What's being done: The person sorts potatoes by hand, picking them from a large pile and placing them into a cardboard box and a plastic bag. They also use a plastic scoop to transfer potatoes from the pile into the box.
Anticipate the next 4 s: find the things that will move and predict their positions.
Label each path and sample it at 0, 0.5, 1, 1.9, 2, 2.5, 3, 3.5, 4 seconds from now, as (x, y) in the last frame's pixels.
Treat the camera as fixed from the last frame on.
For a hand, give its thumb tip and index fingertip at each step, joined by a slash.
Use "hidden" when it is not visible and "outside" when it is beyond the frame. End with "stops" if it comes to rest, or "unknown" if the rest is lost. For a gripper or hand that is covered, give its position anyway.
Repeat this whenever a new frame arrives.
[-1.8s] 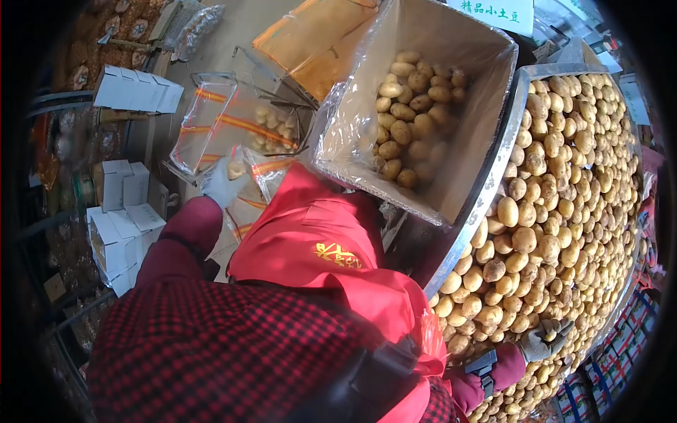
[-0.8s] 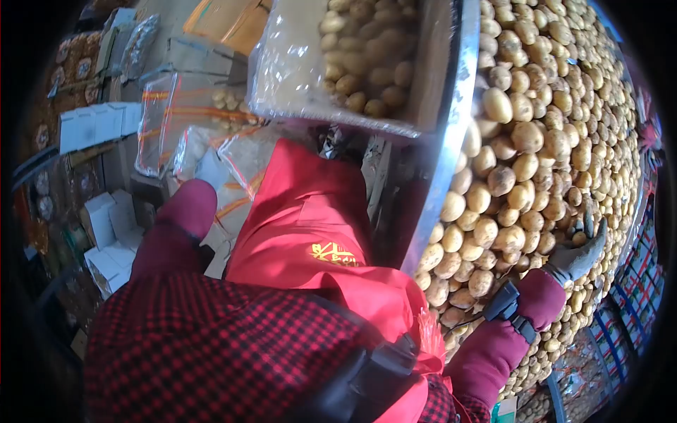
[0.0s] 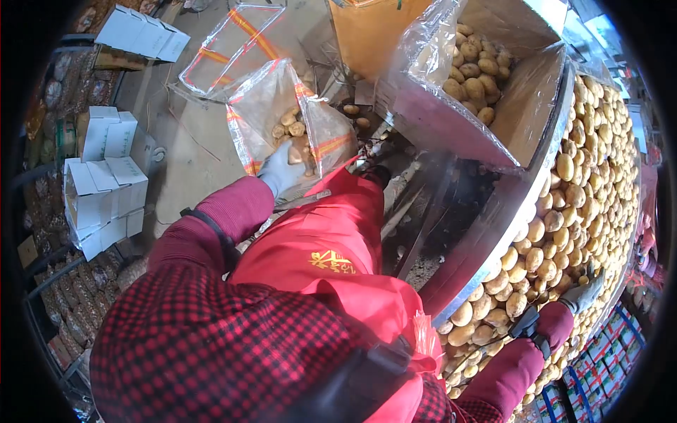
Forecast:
small oval yellow potato: (584, 280) (583, 281) (581, 278) (583, 293) (583, 293) (585, 301) (578, 305) (579, 302) (574, 299)
clear plastic bag with orange stripes: (288, 122) (314, 128) stops
small tan potato: (295, 154) (287, 132) hidden hidden hidden hidden hidden hidden hidden
small pale potato: hidden hidden hidden hidden hidden hidden hidden (593, 159) (403, 59)
left hand: (302, 167)/(290, 147) (297, 143)/(279, 120) (306, 81)/(300, 59) (586, 251)/(595, 254) (604, 225)/(612, 226) (590, 166)/(592, 155) (592, 170)/(593, 156) (593, 168)/(592, 158) (423, 60)/(417, 51)
right hand: (600, 277)/(602, 266) (599, 279)/(605, 269) (601, 277)/(601, 266) (601, 297)/(601, 280) (600, 299)/(600, 281) (599, 306)/(602, 290) (592, 310)/(595, 294) (593, 308)/(595, 294) (576, 291)/(590, 288)

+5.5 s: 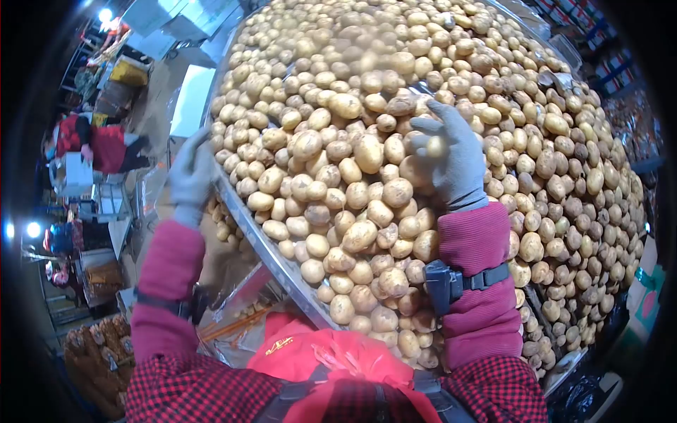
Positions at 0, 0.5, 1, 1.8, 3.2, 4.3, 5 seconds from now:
small oval yellow potato: (436, 147) (437, 148) (432, 150) (446, 143) (447, 143) (444, 145) (455, 141)
large blemished oblong potato: hidden hidden (404, 73) (415, 106) (207, 243) hidden hidden
left hand: (205, 150)/(205, 132) (420, 77)/(419, 53) (402, 44)/(416, 57) (398, 109)/(418, 80) (203, 240)/(198, 234) (306, 114)/(306, 87) (372, 159)/(383, 123)
right hand: (446, 110)/(428, 103) (451, 114)/(431, 105) (447, 114)/(424, 105) (431, 139)/(440, 96) (442, 138)/(445, 104) (445, 145)/(440, 103) (464, 123)/(451, 101)

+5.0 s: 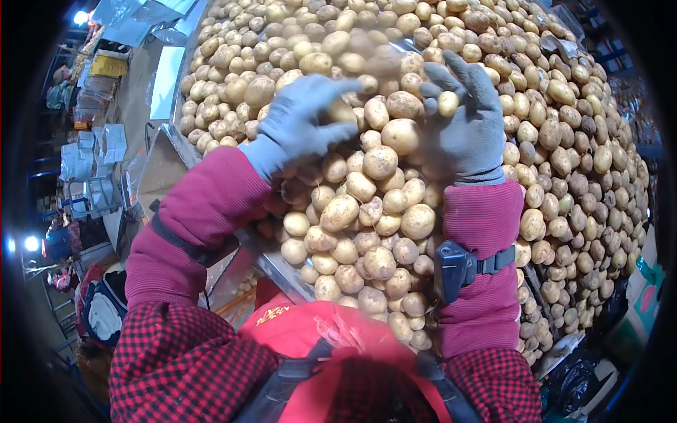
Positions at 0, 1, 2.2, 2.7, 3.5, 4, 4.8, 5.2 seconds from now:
small oval yellow potato: (447, 104) (453, 102) (431, 123) (416, 139) (412, 133) (413, 134) (427, 120) (429, 118)
large oval yellow potato: (338, 113) (466, 74) (422, 93) (397, 105) (155, 187) hidden hidden hidden
round speckled yellow potato: (401, 135) hidden (381, 105) (370, 120) (169, 208) hidden hidden hidden
left hand: (350, 126)/(360, 84) (411, 149)/(414, 135) (402, 120)/(404, 65) (402, 130)/(404, 78) (147, 190)/(158, 180) (201, 217)/(200, 217) (297, 210)/(294, 169) (360, 263)/(383, 239)
right hand: (458, 82)/(441, 57) (456, 92)/(466, 61) (446, 71)/(413, 67) (420, 74)/(387, 86) (414, 77)/(385, 87) (415, 76)/(388, 87) (445, 69)/(416, 69) (447, 67)/(418, 65)

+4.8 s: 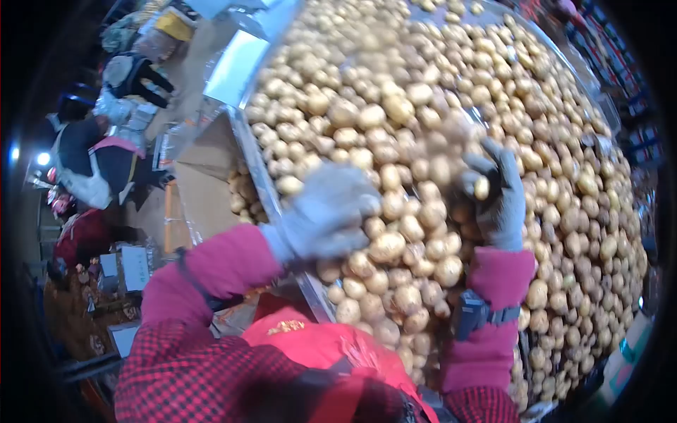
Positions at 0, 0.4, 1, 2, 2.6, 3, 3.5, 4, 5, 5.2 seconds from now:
small oval yellow potato: (481, 188) (484, 188) (487, 188) (502, 186) (536, 217) (536, 215) (536, 215) (535, 214) (534, 210) (533, 209)
large round pale potato: hidden hidden hidden hidden hidden hidden hidden hidden (383, 245) (336, 254)
left hand: (359, 234)/(369, 198) (394, 294)/(424, 278) (421, 261)/(445, 246) (437, 156)/(455, 132) (441, 228)/(476, 216) (450, 210)/(480, 210) (464, 122)/(480, 108) (508, 240)/(513, 219) (405, 259)/(413, 221) (356, 266)/(358, 224)
right hand: (508, 152)/(483, 143) (510, 151)/(487, 141) (507, 158)/(495, 140) (531, 164)/(511, 145) (560, 202)/(547, 186) (560, 203)/(547, 183) (558, 204)/(548, 184) (558, 200)/(547, 180) stops

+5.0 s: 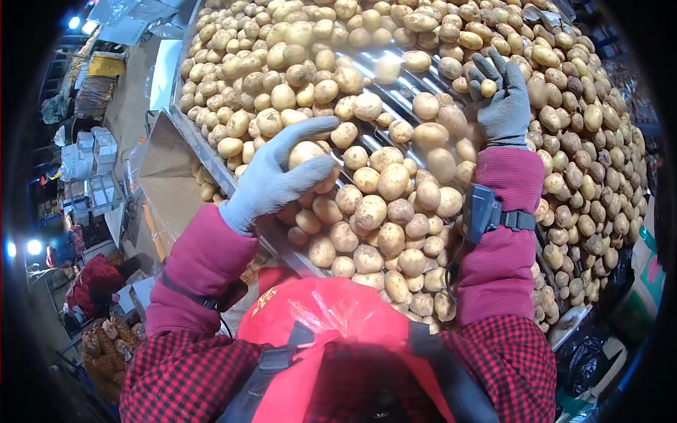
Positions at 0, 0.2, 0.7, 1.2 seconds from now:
large round pale potato: (308, 159) (269, 186) (269, 163) (262, 69)
left hand: (332, 163)/(335, 125) (290, 190)/(284, 151) (292, 166)/(271, 124) (289, 75)/(282, 44)

